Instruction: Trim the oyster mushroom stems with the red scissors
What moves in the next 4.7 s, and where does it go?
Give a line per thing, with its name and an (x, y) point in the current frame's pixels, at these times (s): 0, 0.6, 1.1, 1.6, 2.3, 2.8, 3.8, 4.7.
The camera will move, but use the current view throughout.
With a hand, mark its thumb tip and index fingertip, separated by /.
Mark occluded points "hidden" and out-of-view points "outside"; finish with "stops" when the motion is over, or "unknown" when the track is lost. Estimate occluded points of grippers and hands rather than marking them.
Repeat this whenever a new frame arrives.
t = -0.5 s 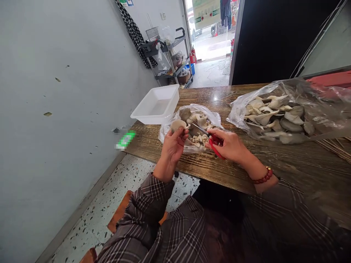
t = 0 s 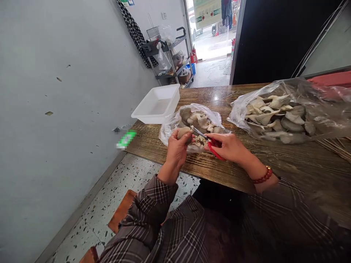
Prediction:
red-handled scissors: (209, 142) (209, 144) (208, 148) (207, 145) (215, 139) (214, 141) (210, 147) (262, 113)
grey oyster mushroom: (184, 132) (186, 136) (185, 140) (190, 137) (179, 133) (185, 136) (184, 140) (229, 111)
left hand: (193, 132)/(186, 132) (194, 137)/(189, 136) (192, 141)/(190, 141) (198, 139)/(194, 139) (185, 122)/(181, 130) (190, 142)/(187, 142) (190, 144)/(188, 147) (235, 116)/(229, 116)
right hand: (204, 147)/(203, 140) (204, 148)/(207, 150) (202, 151)/(208, 153) (202, 149)/(209, 152) (207, 141)/(210, 142) (206, 143)/(209, 143) (203, 151)/(211, 154) (251, 112)/(248, 105)

